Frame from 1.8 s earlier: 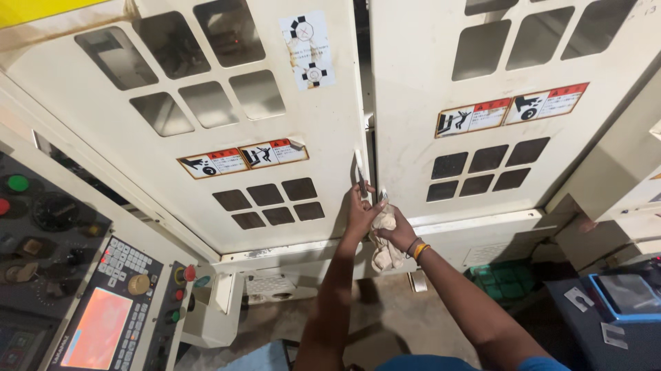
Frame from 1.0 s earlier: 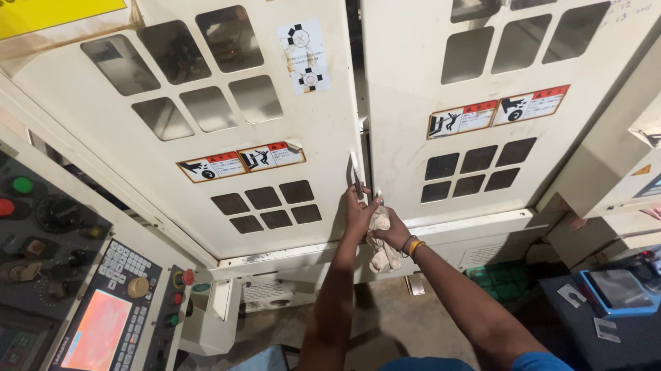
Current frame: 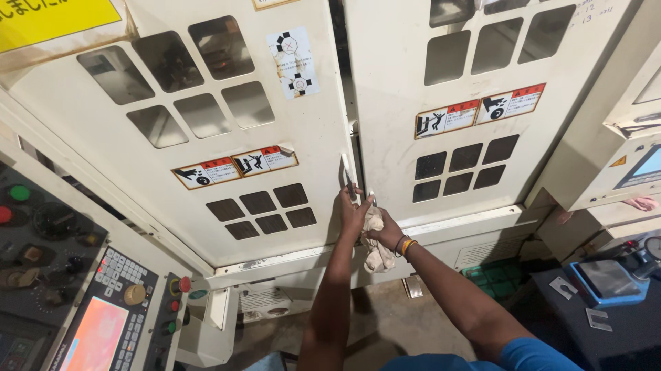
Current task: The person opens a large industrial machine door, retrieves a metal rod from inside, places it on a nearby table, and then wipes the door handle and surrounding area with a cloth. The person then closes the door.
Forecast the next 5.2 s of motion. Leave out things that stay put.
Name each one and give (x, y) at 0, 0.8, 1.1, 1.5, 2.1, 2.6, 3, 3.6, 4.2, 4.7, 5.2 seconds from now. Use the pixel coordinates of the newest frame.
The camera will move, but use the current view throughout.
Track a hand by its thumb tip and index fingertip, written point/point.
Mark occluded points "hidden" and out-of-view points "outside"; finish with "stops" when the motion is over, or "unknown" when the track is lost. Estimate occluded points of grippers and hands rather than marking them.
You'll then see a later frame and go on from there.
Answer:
off-white cloth rag: (376, 239) (375, 238) (376, 238) (377, 240) (376, 242) (373, 260) (375, 260) (372, 255) (370, 248) stops
right hand: (365, 234)/(373, 209) (366, 235)/(373, 209) (366, 236)/(374, 210) (366, 236)/(373, 210) (366, 237)/(374, 212) (357, 236)/(360, 208) (355, 229)/(356, 205) (360, 243)/(371, 217) stops

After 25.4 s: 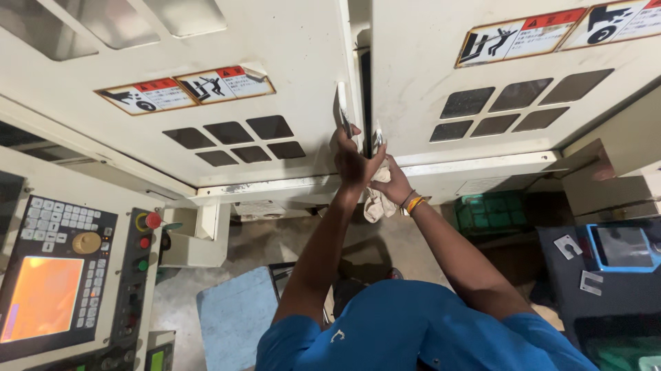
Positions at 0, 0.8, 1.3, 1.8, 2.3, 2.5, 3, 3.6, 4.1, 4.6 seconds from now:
off-white cloth rag: (378, 194) (373, 198) (372, 193) (369, 192) (363, 193) (360, 193) (361, 189) (361, 186) (352, 203) (353, 202)
right hand: (368, 185)/(377, 155) (360, 185)/(367, 157) (359, 188)/(368, 157) (359, 185)/(370, 160) (352, 182)/(369, 156) stops

